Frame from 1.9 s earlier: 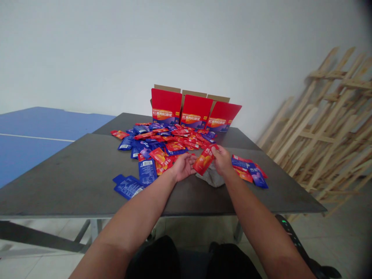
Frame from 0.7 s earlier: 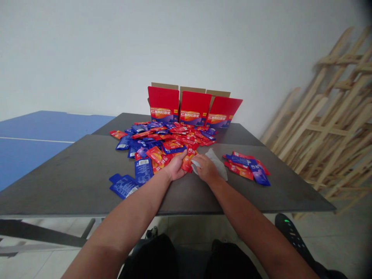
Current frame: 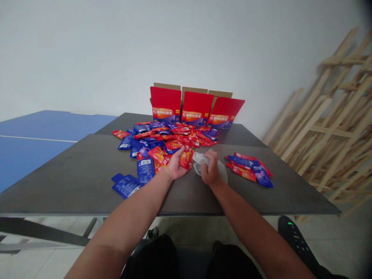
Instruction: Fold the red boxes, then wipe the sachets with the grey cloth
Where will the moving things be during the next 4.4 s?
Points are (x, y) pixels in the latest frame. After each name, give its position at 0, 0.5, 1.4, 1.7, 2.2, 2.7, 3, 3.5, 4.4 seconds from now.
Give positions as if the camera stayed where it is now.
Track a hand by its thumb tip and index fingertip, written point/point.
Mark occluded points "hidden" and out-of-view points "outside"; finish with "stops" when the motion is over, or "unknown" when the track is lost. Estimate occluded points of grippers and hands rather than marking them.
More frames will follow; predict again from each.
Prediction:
grey cloth: (203, 162) (214, 164) (207, 163) (204, 163) (202, 164) (208, 164) (206, 166) stops
red sachet: (187, 158) (189, 165) (189, 157) (192, 166) (188, 156) (192, 154) (195, 164) (190, 157) (194, 165)
left hand: (185, 147)/(194, 151) (193, 153)/(198, 158) (192, 153)/(198, 158) (198, 156)/(199, 164) (189, 153)/(191, 151) (194, 154)/(195, 152) (199, 161)/(201, 157) (190, 152)/(196, 152) (196, 156)/(201, 160)
right hand: (203, 164)/(202, 156) (196, 162)/(191, 157) (190, 170)/(183, 168) (202, 157)/(201, 152) (207, 154)/(207, 150) (195, 164)/(190, 161) (203, 157)/(201, 153) (200, 159)/(198, 154) (207, 152)/(207, 151)

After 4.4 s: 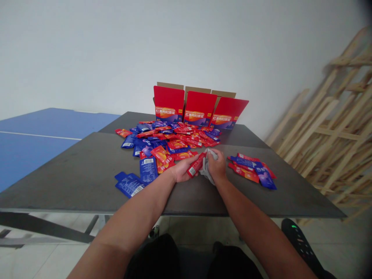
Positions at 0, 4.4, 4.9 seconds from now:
grey cloth: (208, 165) (208, 174) (208, 174)
red sachet: (196, 164) (279, 175) (279, 175)
red sachet: hidden (195, 145) (195, 157)
left hand: (199, 155)/(204, 160) (179, 150)/(179, 150) (198, 154)/(199, 152)
right hand: (210, 152)/(210, 150) (198, 151)/(197, 153) (200, 152)/(196, 149)

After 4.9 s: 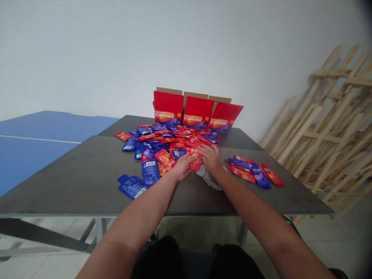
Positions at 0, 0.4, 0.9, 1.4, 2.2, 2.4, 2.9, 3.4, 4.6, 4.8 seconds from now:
grey cloth: (209, 177) (216, 167) (212, 171) (214, 166) (214, 166) (214, 165) (214, 166) (213, 162) (210, 165) (210, 164)
left hand: (198, 156)/(199, 154) (192, 152)/(190, 149) (191, 152)/(192, 151) (195, 154)/(195, 151) (190, 152)/(196, 154) (188, 150)/(197, 153) (195, 154)/(201, 158) (197, 156)/(203, 159) (196, 155)/(202, 161) (191, 153)/(198, 157)
right hand: (200, 155)/(196, 151) (195, 174)/(195, 170) (200, 168)/(198, 164) (195, 170)/(192, 167) (201, 166)/(201, 158) (199, 169)/(192, 164) (201, 163)/(196, 157) (211, 155)/(210, 148) (210, 156)/(209, 150) (208, 157)/(208, 149)

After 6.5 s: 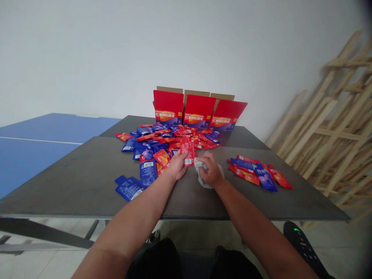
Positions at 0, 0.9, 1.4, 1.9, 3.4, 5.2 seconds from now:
grey cloth: (205, 172) (212, 165) (210, 166) (210, 165) (207, 167) (205, 177)
red sachet: (188, 153) (198, 164) (192, 157) (197, 165) (197, 165) (249, 158)
left hand: (190, 151)/(189, 148) (200, 160)/(204, 160) (190, 152)/(200, 155) (198, 157)/(203, 162) (201, 163)/(204, 158) (206, 169)/(209, 164)
right hand: (201, 167)/(196, 160) (212, 157)/(210, 150) (194, 170)/(188, 165) (209, 157)/(208, 150) (210, 155)/(210, 151) (219, 145)/(218, 147)

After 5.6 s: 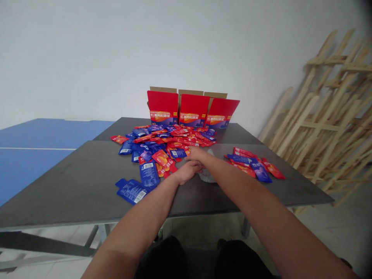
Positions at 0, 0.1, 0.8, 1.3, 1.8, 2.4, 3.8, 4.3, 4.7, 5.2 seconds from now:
grey cloth: (207, 174) (207, 174) (205, 172) (207, 166) (203, 171) (209, 167) (208, 168) (201, 171) (205, 169) (209, 163)
red sachet: (188, 153) (189, 151) (193, 159) (185, 157) (187, 155) (191, 167) (192, 165) (186, 157) (190, 165) (189, 162)
left hand: (205, 168)/(206, 167) (205, 168)/(206, 167) (191, 149)/(193, 147) (180, 146)/(190, 155) (184, 148)/(191, 159) (195, 157)/(197, 164) (189, 168)/(198, 157) (186, 156)/(193, 152) (191, 160)/(196, 155) (188, 157)/(195, 155)
right hand: (185, 158)/(186, 154) (187, 156)/(188, 153) (197, 158)/(192, 152) (197, 161)/(199, 151) (194, 172)/(185, 166) (200, 161)/(194, 153) (203, 161)/(196, 154) (198, 172)/(188, 166) (200, 166)/(193, 162) (206, 158)/(202, 151)

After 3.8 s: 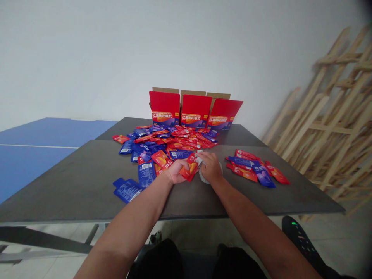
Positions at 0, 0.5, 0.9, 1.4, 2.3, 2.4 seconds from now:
grey cloth: (205, 171) (195, 176) (200, 172) (206, 166) (202, 167) (202, 166)
red sachet: (190, 167) (185, 158) (188, 167) (188, 163) (190, 167) (191, 166)
left hand: (188, 170)/(198, 158) (186, 157)/(193, 153) (190, 162)/(196, 156) (188, 158)/(195, 156) (195, 160)/(197, 164) (195, 160)/(198, 164)
right hand: (204, 163)/(196, 155) (197, 174)/(187, 168) (200, 168)/(192, 163) (207, 160)/(202, 153) stops

